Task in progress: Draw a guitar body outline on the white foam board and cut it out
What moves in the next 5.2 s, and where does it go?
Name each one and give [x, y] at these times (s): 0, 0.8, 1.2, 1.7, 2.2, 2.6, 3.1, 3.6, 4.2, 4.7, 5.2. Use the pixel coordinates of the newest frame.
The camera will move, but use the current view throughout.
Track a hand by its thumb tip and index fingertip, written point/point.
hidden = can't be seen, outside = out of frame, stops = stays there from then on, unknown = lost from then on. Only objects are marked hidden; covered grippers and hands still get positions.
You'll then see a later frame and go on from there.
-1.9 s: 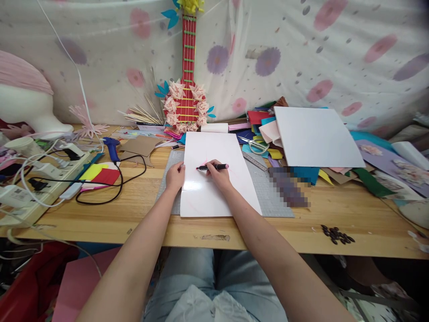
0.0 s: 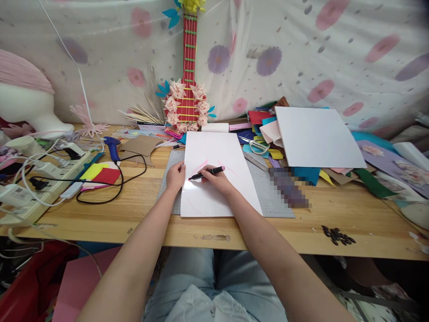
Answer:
white foam board with pink outline: [216, 172] [216, 171] [219, 164] [225, 158] stops
black marker with pink tip: [206, 174] [210, 170] [218, 162] [217, 162] [219, 163] [215, 168] [215, 167] [215, 171] [216, 174] stops
left hand: [184, 166]/[185, 162] [183, 165]/[185, 161] [189, 157]/[192, 154] [194, 155]/[196, 153] [193, 161]/[195, 158] stops
right hand: [202, 170]/[200, 174] [205, 167]/[203, 170] [216, 158]/[211, 161] [214, 159]/[213, 161] [214, 161]/[214, 162] [212, 164]/[212, 168] [210, 165]/[211, 169] [210, 168]/[211, 172] [210, 172]/[212, 175] [212, 174]/[213, 176] [213, 175]/[213, 177]

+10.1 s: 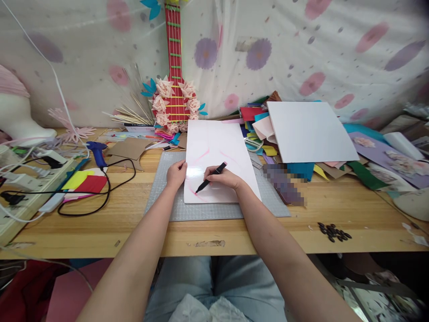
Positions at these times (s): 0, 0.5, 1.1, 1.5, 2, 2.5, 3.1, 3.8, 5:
white foam board with pink outline: [217, 158] [217, 159] [217, 158] [217, 159] [217, 159] [216, 161] [214, 131] [207, 137] [210, 181]
black marker with pink tip: [211, 178] [211, 179] [213, 180] [214, 179] [214, 180] [252, 152] [265, 153] [263, 150] [252, 137]
left hand: [185, 164]/[187, 159] [185, 164]/[186, 159] [186, 164]/[187, 159] [186, 164]/[187, 159] [186, 164]/[187, 159] [182, 164]/[185, 160] [174, 152]/[173, 145] [168, 143]/[171, 144] [160, 129]/[161, 120]
right hand: [207, 179]/[208, 181] [208, 181]/[208, 182] [210, 182]/[208, 183] [210, 182]/[209, 183] [209, 181]/[208, 183] [252, 149]/[250, 148] [258, 148]/[260, 141] [253, 150]/[259, 139] [243, 145]/[238, 130]

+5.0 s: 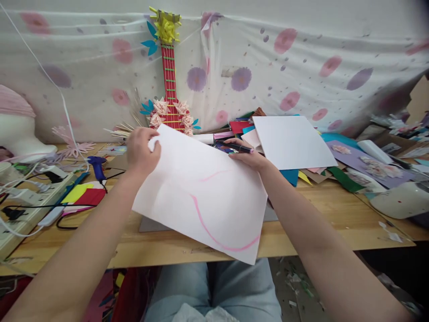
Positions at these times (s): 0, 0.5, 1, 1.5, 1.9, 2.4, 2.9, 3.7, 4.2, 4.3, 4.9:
white foam board with pink outline: [203, 189] [193, 208] [188, 214] stops
black marker with pink tip: [239, 148] [240, 139] [214, 177] [209, 177] [208, 175] [208, 174] stops
left hand: [158, 144]/[158, 137] [180, 172]/[174, 168] [174, 180]/[170, 179] stops
right hand: [231, 156]/[226, 143] [230, 139]/[229, 135] [209, 173]/[212, 176] [202, 174]/[206, 178] [202, 173]/[206, 177] [203, 171]/[207, 174] stops

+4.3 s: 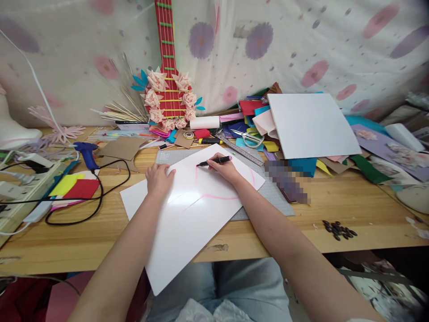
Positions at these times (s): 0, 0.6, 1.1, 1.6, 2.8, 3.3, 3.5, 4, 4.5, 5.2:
black marker with pink tip: [214, 162] [215, 161] [215, 161] [215, 160] [217, 158] [218, 157] [229, 153] [218, 158] [219, 158] [221, 156]
right hand: [208, 160]/[211, 162] [209, 160]/[211, 161] [209, 159]/[212, 163] [209, 158]/[211, 161] [212, 155]/[214, 158] [213, 155]/[215, 157] [222, 150]/[224, 152] [214, 157]/[215, 159] [214, 156]/[215, 158] [218, 154]/[220, 155]

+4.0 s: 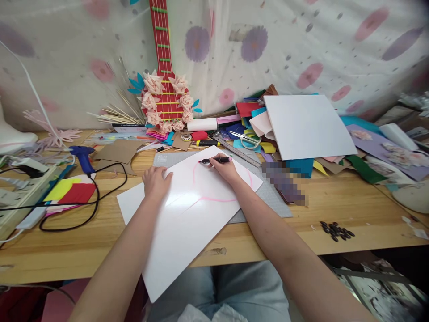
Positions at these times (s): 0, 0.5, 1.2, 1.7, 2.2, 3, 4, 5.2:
white foam board with pink outline: [185, 207] [186, 208] [185, 208] [185, 208] [184, 208] [182, 211] [184, 217] [202, 223]
black marker with pink tip: [215, 160] [216, 160] [219, 158] [225, 155] [230, 155] [254, 148] [214, 164] [207, 161]
left hand: [170, 173]/[167, 170] [170, 173]/[167, 170] [170, 173]/[167, 170] [170, 173]/[167, 170] [170, 173]/[167, 170] [168, 175]/[163, 172] [175, 168]/[176, 166] [176, 173]/[179, 169]
right hand: [211, 159]/[212, 161] [212, 158]/[212, 160] [215, 156]/[217, 157] [220, 154]/[222, 155] [225, 152]/[226, 153] [249, 140]/[252, 146] [210, 161]/[208, 161] [203, 158]/[203, 162]

